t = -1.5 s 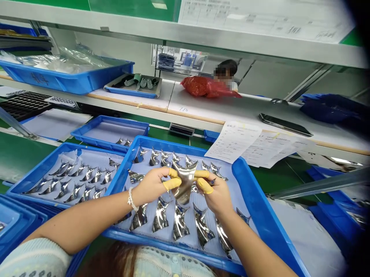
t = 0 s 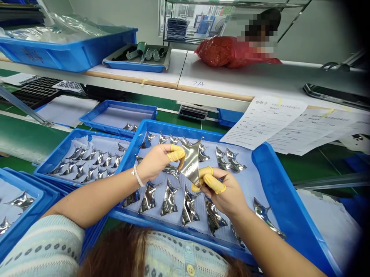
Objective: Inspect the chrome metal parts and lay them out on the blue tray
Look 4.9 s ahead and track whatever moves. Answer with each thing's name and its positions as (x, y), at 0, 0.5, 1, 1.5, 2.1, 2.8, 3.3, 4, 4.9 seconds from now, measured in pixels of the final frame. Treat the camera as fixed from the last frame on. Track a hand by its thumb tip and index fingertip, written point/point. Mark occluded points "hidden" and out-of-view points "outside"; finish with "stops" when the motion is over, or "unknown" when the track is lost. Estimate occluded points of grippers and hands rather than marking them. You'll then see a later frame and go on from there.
curved chrome metal part: (190, 162) (191, 165) (186, 156) (191, 156) (195, 159) (225, 165) (253, 189) (252, 192) (252, 192)
left hand: (188, 153)/(182, 160) (189, 154)/(182, 161) (184, 151)/(178, 156) (186, 158)/(182, 158) (185, 160)/(183, 162) (190, 163)/(191, 152) (190, 167)/(196, 160) (189, 168)/(196, 166) (186, 164)/(193, 163)
right hand: (204, 175)/(196, 179) (205, 183)/(197, 186) (196, 176)/(195, 180) (191, 179)/(190, 180) (197, 178)/(191, 175) (217, 164)/(216, 167) (256, 193)/(248, 192) (232, 172)/(237, 170) (239, 155)/(239, 154)

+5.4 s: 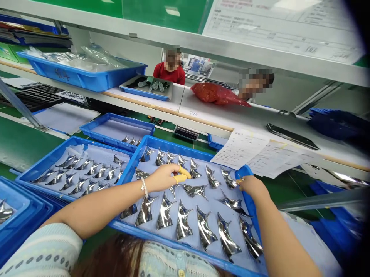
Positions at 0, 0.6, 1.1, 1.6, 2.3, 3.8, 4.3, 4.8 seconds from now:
curved chrome metal part: (195, 191) (195, 190) (197, 191) (199, 186) (199, 177) (212, 181) (193, 169) outside
left hand: (184, 177)/(189, 178) (184, 178)/(188, 179) (184, 182)/(188, 183) (198, 190)/(198, 193) (194, 188)/(189, 184) (195, 189)/(192, 187) (184, 160)/(181, 164) (214, 196)/(213, 193)
right hand: (237, 180)/(242, 184) (208, 190)/(210, 192) (209, 190)/(207, 192) (197, 179)/(193, 179) (191, 190)/(192, 189) (196, 198)/(190, 193) (197, 191)/(193, 183) (325, 223)/(315, 219)

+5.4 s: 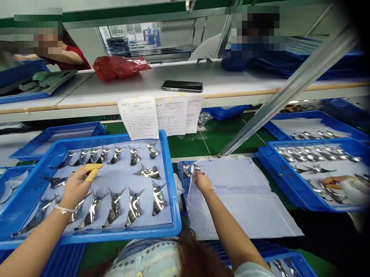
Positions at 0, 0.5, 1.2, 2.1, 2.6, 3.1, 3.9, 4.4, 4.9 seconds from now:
curved chrome metal part: (196, 169) (174, 181) hidden hidden hidden hidden hidden hidden hidden
curved chrome metal part: hidden hidden (76, 184) (53, 185) (53, 174) (50, 176) (41, 176) (52, 169) (56, 167)
left hand: (98, 170)/(101, 167) (89, 165)/(96, 163) (62, 160)/(71, 156) (68, 173)/(79, 176) (55, 186)/(74, 185) (58, 178)/(69, 185) (57, 169)/(69, 175) (53, 169)/(74, 174) (55, 175)/(74, 171)

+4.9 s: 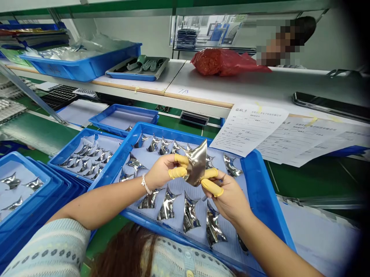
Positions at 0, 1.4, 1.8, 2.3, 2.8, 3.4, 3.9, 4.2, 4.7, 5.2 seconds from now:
curved chrome metal part: (197, 164) (192, 178) (182, 182) (189, 184) stops
curved chrome metal part: (136, 163) (135, 164) (138, 169) (148, 160) (208, 165) (197, 170) (191, 169) (190, 169) (190, 160) (191, 161)
left hand: (187, 171)/(187, 168) (139, 157)/(142, 155) (139, 169)/(139, 164) (146, 164)/(149, 162) (188, 161)/(191, 157) (194, 171)/(188, 171) (190, 157)/(185, 162) (190, 155)/(183, 164) (188, 159)/(186, 160) (187, 159)/(184, 162)
right hand: (201, 179)/(200, 180) (198, 174)/(192, 174) (192, 177)/(185, 176) (192, 180)/(184, 174) (201, 177)/(201, 182) (206, 174)/(202, 178) (201, 181)/(192, 182) (197, 176)/(194, 178) (196, 173)/(196, 174) (196, 176)/(195, 175)

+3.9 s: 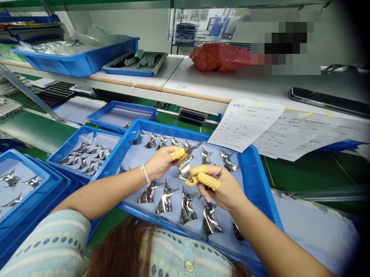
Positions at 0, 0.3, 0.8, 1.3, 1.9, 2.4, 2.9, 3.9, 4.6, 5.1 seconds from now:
curved chrome metal part: (186, 178) (186, 178) (186, 178) (186, 178) (183, 175) (185, 176) (194, 173) (203, 156) (184, 174) (188, 176)
curved chrome metal part: (188, 162) (187, 162) (187, 154) (188, 155) (184, 151) (184, 151) (183, 152) (182, 151) (152, 156) (150, 166)
left hand: (187, 151)/(183, 157) (187, 150)/(180, 158) (185, 154)/(183, 155) (184, 154)/(181, 157) (182, 148)/(177, 154) (181, 148)/(177, 153) (179, 151)/(178, 155) (177, 147)/(175, 152) (149, 156)/(147, 157) (160, 162)/(156, 163)
right hand: (197, 174)/(189, 176) (193, 169)/(191, 172) (192, 166)/(193, 168) (193, 170)/(192, 170) (191, 176)/(189, 175) (198, 177)/(188, 173) (203, 178)/(190, 173) (207, 177)/(203, 163) (198, 179)/(190, 180) (222, 165)/(225, 162)

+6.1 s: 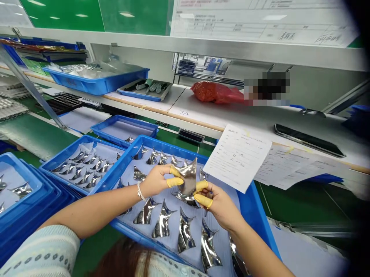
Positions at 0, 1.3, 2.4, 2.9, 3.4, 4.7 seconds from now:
curved chrome metal part: (187, 178) (180, 179) (222, 178) (231, 184) stops
curved chrome metal part: (203, 175) (203, 175) (203, 175) (204, 177) (202, 175) (187, 180)
left hand: (184, 181)/(182, 181) (181, 175)/(176, 179) (179, 173)/(182, 170) (180, 176)/(184, 176) (185, 182)/(188, 180) (182, 179)/(180, 182)
right hand: (193, 195)/(193, 194) (192, 197)/(190, 197) (223, 192)/(223, 192) (207, 187)/(212, 187) (210, 184)/(208, 187) (190, 194)/(189, 198)

